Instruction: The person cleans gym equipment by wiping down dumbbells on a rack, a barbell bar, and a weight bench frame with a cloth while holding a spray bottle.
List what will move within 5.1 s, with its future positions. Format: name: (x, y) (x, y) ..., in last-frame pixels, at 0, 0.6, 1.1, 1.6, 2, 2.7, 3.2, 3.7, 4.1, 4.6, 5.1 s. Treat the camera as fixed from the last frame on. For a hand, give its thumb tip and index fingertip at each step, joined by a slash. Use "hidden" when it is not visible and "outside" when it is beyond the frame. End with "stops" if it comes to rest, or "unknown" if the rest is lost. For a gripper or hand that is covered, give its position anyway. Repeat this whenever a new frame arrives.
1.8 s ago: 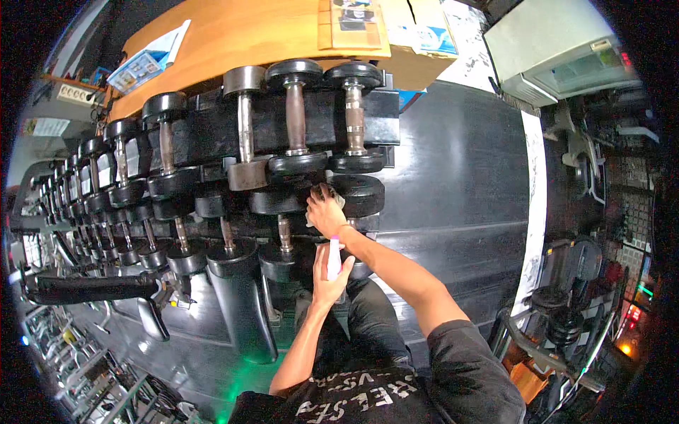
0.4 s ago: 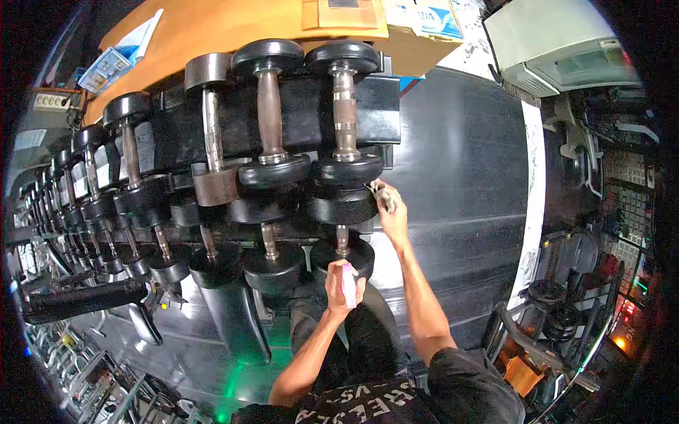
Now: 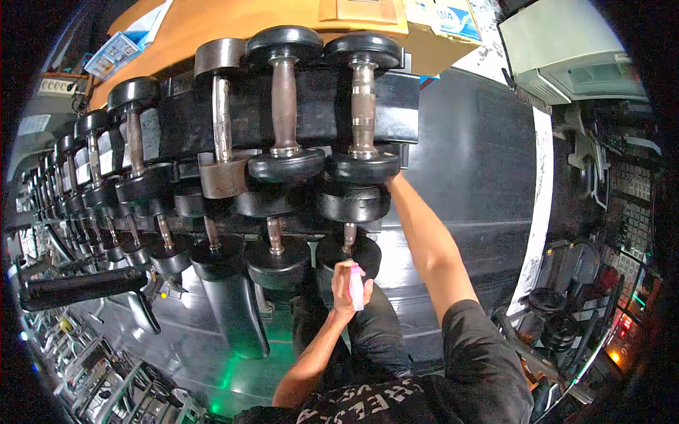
spray bottle with pink nozzle: (356, 287) (358, 287) (357, 290) (358, 289) (360, 289) (359, 297) (352, 297) (330, 303) (320, 308) (307, 315) (297, 317)
beige cleaning cloth: hidden hidden hidden hidden (338, 197) (318, 180) (365, 211) (399, 185) (365, 214) (399, 200) (369, 222)
left hand: (373, 275)/(361, 269) (372, 276)/(358, 264) (373, 279)/(359, 268) (371, 280)/(359, 269) (370, 280)/(360, 270) (372, 290)/(359, 275) (368, 292)/(357, 278) (350, 301)/(340, 286) (338, 305)/(331, 295) (323, 311)/(317, 309) (313, 312)/(306, 302)
right hand: (351, 158)/(358, 154) (346, 167)/(349, 157) (363, 180)/(357, 169) (379, 173)/(376, 167) (354, 195)/(350, 181) (309, 189)/(308, 178) (371, 230)/(361, 210) (396, 188)/(399, 176) (366, 233)/(369, 202) (390, 209)/(399, 201) (387, 202)/(377, 194)

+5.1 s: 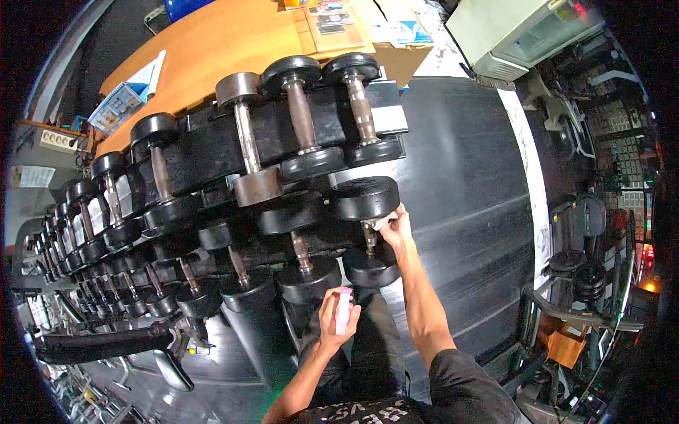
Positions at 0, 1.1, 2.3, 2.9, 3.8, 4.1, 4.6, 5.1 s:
spray bottle with pink nozzle: (344, 311) (336, 303) (348, 300) (384, 296) (379, 310) (377, 313) (367, 312) (345, 301)
beige cleaning cloth: (384, 220) (408, 226) (396, 186) (334, 213) (377, 231) (371, 251) (362, 243) (366, 244)
left hand: (358, 302)/(350, 293) (348, 298)/(335, 281) (360, 296)/(339, 276) (395, 289)/(383, 277) (393, 299)/(386, 295) (391, 303)/(386, 298) (382, 305)/(378, 299) (362, 299)/(361, 293)
right hand: (395, 198)/(384, 194) (423, 214)/(411, 203) (393, 175)/(396, 169) (342, 214)/(333, 210) (372, 230)/(372, 223) (390, 258)/(374, 254) (366, 249)/(357, 245) (369, 256)/(362, 248)

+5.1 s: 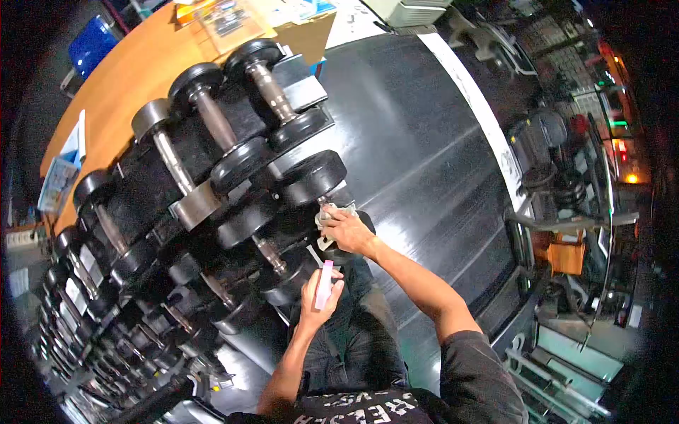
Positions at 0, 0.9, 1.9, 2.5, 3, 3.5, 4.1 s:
spray bottle with pink nozzle: (324, 286) (320, 283) (314, 282) (330, 270) (326, 289) (334, 305) (342, 300)
beige cleaning cloth: (327, 223) (338, 199) (328, 213) (331, 214) (304, 232) (329, 233) (343, 208)
left hand: (340, 278)/(337, 273) (338, 280)/(335, 273) (331, 275)/(327, 268) (343, 259)/(339, 255) (332, 272)/(325, 272) (338, 289)/(332, 288) (350, 284)/(344, 284)
right hand: (334, 234)/(325, 228) (344, 204)/(343, 197) (336, 223)/(323, 214) (348, 218)/(329, 211) (311, 240)/(304, 234) (345, 229)/(332, 228) (344, 222)/(347, 217)

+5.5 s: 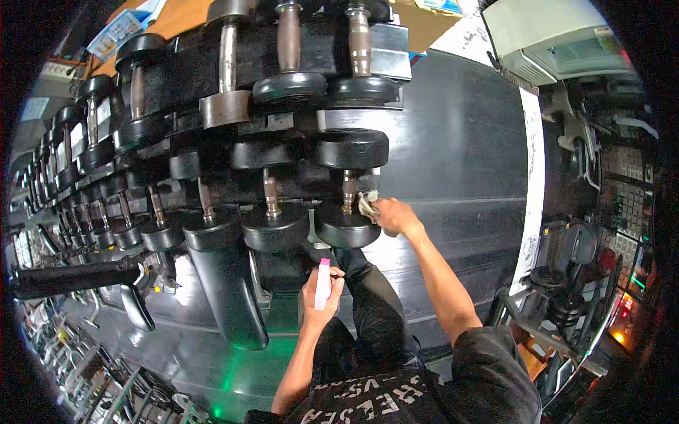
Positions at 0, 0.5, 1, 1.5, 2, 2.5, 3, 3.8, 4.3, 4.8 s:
spray bottle with pink nozzle: (323, 285) (320, 306) (327, 308) (342, 291) (324, 301) (328, 303) (326, 312) (315, 318) (315, 317) (317, 325)
beige cleaning cloth: (369, 207) (307, 205) (408, 262) (403, 254) (319, 228) (389, 219) (393, 215) (390, 218) (359, 241) (358, 238)
left hand: (341, 276)/(336, 271) (335, 309)/(325, 293) (343, 314)/(335, 306) (357, 292)/(346, 289) (337, 295)/(334, 295) (344, 299)/(341, 299) (341, 310)/(338, 307) (329, 316)/(326, 315) (327, 318)/(324, 313) (331, 326)/(327, 320)
right hand: (377, 213)/(376, 207) (314, 212)/(317, 205) (422, 258)/(410, 247) (409, 253)/(408, 242) (313, 238)/(312, 227) (382, 225)/(384, 221) (388, 216)/(388, 213) (383, 224)/(388, 217) (370, 223)/(362, 217) (364, 223)/(357, 217)

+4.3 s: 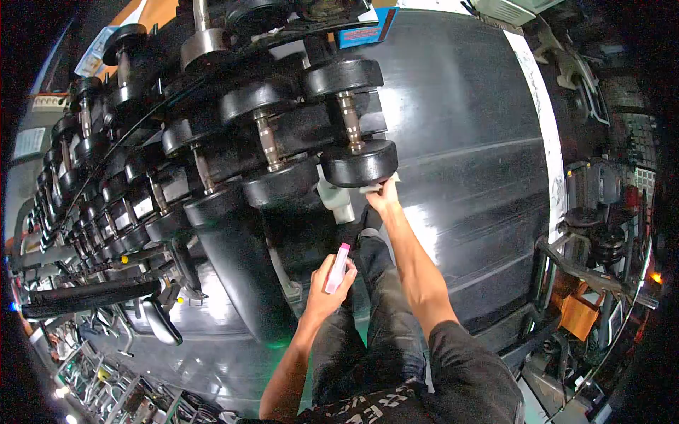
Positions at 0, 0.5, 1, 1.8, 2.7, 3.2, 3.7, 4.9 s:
spray bottle with pink nozzle: (337, 269) (341, 276) (337, 275) (332, 327) (371, 404) (549, 342) (601, 304) (655, 216)
beige cleaning cloth: (378, 185) (376, 187) (369, 207) (423, 222) (507, 328) (558, 317) (569, 331) (615, 286)
left hand: (353, 267)/(348, 261) (359, 276)/(353, 268) (354, 273)/(349, 264) (356, 321)/(350, 313) (396, 396)/(394, 387) (560, 335)/(576, 303) (605, 302)/(609, 288) (654, 228)/(653, 223)
right hand: (385, 162)/(375, 158) (379, 167)/(370, 163) (382, 196)/(369, 190) (444, 214)/(420, 201) (526, 318)/(524, 307) (569, 316)/(571, 302) (575, 337)/(577, 321) (616, 297)/(617, 286)

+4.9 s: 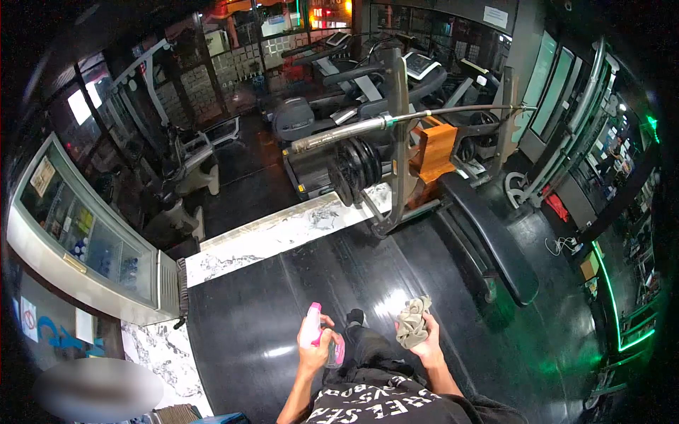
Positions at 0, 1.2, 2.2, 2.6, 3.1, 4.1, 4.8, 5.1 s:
spray bottle with pink nozzle: (316, 332) (274, 208) (306, 165) (326, 158) (340, 158) (303, 183) (307, 181) (306, 187)
beige cleaning cloth: (413, 321) (329, 201) (359, 175) (366, 174) (368, 158) (340, 131) (309, 141) (369, 119)
left hand: (332, 326)/(324, 315) (287, 206)/(282, 192) (316, 158)/(313, 160) (335, 156)/(332, 158) (350, 156)/(348, 154) (313, 180)/(310, 174) (318, 178)/(315, 172) (316, 183)/(313, 177)
right hand: (426, 310)/(412, 301) (338, 191)/(329, 188) (365, 166)/(356, 166) (371, 166)/(363, 165) (374, 149)/(368, 150) (349, 136)/(339, 125) (320, 146)/(311, 137) (376, 130)/(373, 113)

